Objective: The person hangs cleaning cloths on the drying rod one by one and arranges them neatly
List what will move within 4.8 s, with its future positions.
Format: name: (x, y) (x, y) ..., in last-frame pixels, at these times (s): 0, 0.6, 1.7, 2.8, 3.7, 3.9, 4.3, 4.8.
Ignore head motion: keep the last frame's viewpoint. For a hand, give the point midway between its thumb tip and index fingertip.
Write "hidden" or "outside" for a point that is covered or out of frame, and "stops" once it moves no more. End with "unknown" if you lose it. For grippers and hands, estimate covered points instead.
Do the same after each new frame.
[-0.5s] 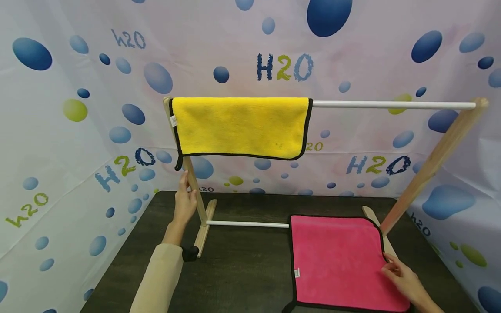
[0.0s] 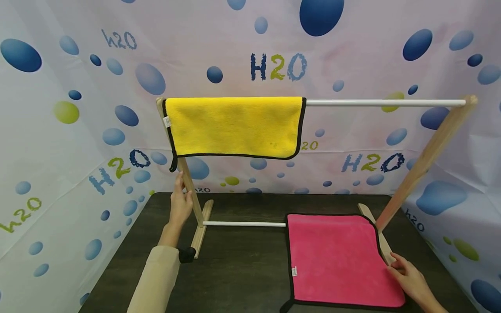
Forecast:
pink cleaning cloth with black trim: (339, 259) (339, 259) (338, 259) (343, 244) (376, 216) (377, 207) (379, 194) (370, 168)
right hand: (389, 260) (390, 261) (374, 250) (365, 205) (398, 172) (401, 164) (404, 147) (393, 120)

